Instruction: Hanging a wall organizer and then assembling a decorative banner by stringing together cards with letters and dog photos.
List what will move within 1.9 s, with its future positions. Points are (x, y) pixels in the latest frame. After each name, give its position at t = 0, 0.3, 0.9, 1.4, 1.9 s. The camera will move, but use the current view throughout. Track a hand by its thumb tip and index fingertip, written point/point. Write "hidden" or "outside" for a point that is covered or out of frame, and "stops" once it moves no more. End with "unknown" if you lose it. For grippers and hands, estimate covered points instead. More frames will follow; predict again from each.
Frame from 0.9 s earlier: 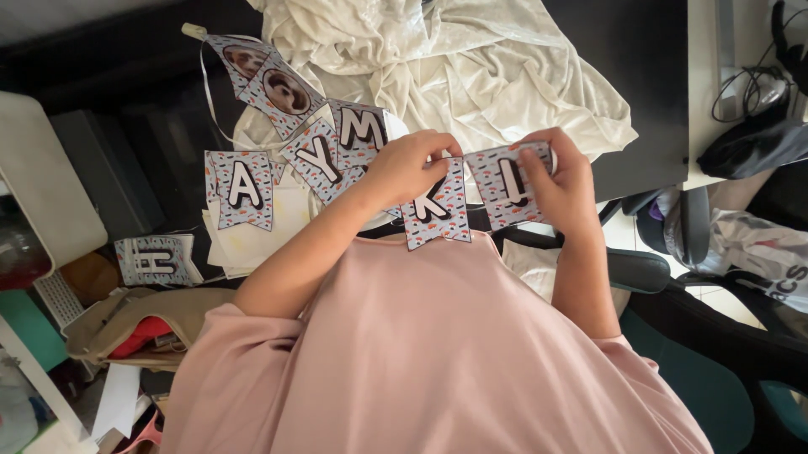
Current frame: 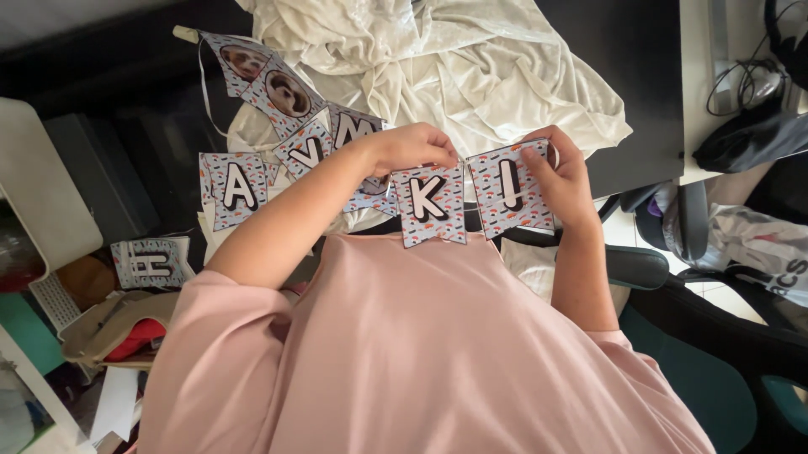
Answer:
left hand: (454, 165)/(456, 168) (452, 169)/(453, 177) (452, 167)/(454, 170) (454, 171)/(454, 169) (458, 173)/(441, 186)
right hand: (524, 151)/(523, 147) (520, 154)/(519, 150) (516, 158)/(516, 155) (522, 165)/(523, 160) (520, 166)/(520, 163)

